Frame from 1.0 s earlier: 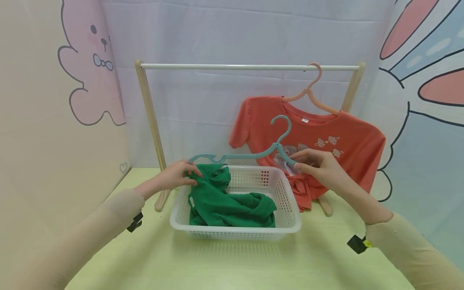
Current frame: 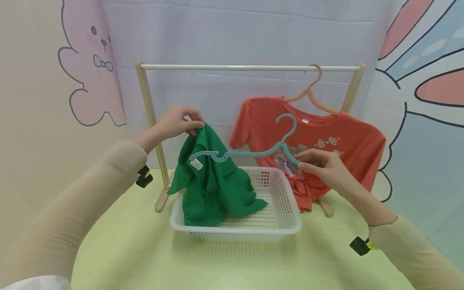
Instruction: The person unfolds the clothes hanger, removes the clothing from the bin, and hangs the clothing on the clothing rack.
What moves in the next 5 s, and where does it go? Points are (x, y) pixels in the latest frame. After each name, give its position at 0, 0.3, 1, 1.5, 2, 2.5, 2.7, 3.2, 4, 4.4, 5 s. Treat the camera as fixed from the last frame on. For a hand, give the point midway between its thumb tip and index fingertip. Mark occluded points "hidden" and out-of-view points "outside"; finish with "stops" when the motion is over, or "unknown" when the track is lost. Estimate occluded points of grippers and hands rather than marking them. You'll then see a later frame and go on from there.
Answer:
teal folding clothes hanger: (282, 145) (284, 146) (286, 146) (287, 146) (290, 145) (299, 146) (300, 145) (298, 147) (301, 146) (299, 148) (296, 149)
green T-shirt: (215, 184) (216, 193) (218, 195) (218, 190) (216, 177) (219, 198) (221, 200) (223, 201) (221, 192) (217, 197) (218, 199)
left hand: (202, 126) (209, 148) (208, 168) (210, 144) (209, 112) (228, 162) (233, 173) (224, 184) (207, 140) (183, 161) (188, 181)
right hand: (296, 162) (298, 163) (299, 163) (301, 163) (304, 162) (311, 164) (312, 164) (310, 165) (313, 163) (312, 165) (308, 166)

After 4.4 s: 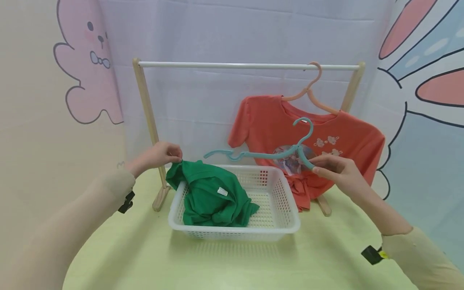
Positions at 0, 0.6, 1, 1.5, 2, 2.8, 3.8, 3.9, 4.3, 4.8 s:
teal folding clothes hanger: (298, 147) (295, 149) (294, 149) (293, 150) (297, 148) (290, 146) (277, 143) (278, 143) (277, 144) (264, 142)
green T-shirt: (215, 197) (216, 198) (216, 198) (215, 195) (215, 192) (214, 191) (216, 186) (217, 187) (215, 186) (215, 181)
left hand: (181, 160) (186, 180) (189, 181) (193, 159) (195, 150) (202, 148) (213, 147) (209, 148) (208, 145) (214, 136)
right hand: (311, 165) (307, 167) (306, 167) (306, 167) (309, 165) (304, 162) (289, 161) (291, 161) (289, 161) (278, 159)

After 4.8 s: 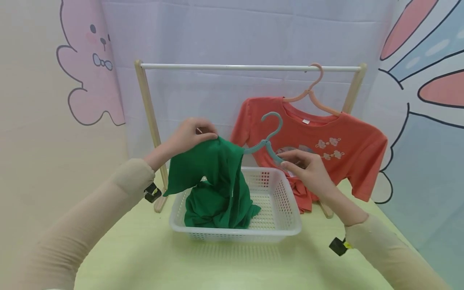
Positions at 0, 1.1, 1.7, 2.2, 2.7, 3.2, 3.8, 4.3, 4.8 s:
teal folding clothes hanger: (266, 143) (263, 146) (263, 139) (261, 142) (258, 146) (260, 139) (248, 128) (243, 122) (238, 121)
left hand: (216, 137) (235, 140) (240, 146) (238, 154) (238, 146) (238, 149) (227, 139) (223, 134) (214, 134)
right hand: (280, 160) (277, 162) (277, 158) (275, 160) (273, 163) (275, 156) (262, 161) (240, 183) (226, 202)

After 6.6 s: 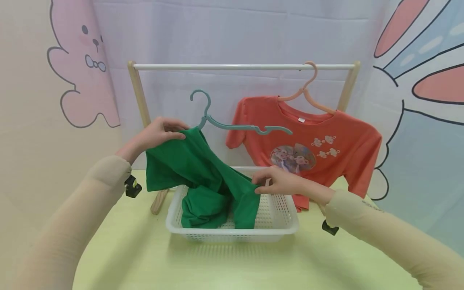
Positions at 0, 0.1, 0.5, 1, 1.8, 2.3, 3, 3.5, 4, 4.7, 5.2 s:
teal folding clothes hanger: (207, 118) (207, 119) (205, 122) (199, 122) (200, 131) (211, 135) (227, 136) (205, 111) (201, 117) (220, 118) (230, 118)
green T-shirt: (209, 177) (210, 177) (212, 177) (216, 175) (222, 176) (224, 177) (232, 177) (226, 168) (227, 167) (230, 173) (234, 173)
left hand: (186, 132) (186, 133) (185, 136) (180, 140) (180, 145) (189, 145) (202, 142) (183, 124) (179, 128) (196, 129) (203, 130)
right hand: (253, 193) (255, 189) (263, 179) (279, 166) (294, 157) (286, 153) (263, 132) (277, 131) (294, 128) (270, 133) (263, 136)

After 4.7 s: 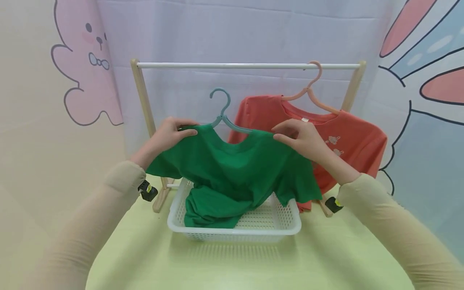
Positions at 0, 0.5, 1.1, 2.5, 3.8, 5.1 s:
teal folding clothes hanger: (222, 118) (233, 117) (252, 112) (245, 110) (258, 99) (259, 99)
green T-shirt: (232, 172) (235, 173) (239, 170) (238, 167) (246, 162) (246, 162)
left hand: (198, 128) (206, 129) (197, 131) (203, 129) (161, 108) (145, 109)
right hand: (273, 133) (266, 135) (286, 133) (287, 126) (294, 118) (292, 117)

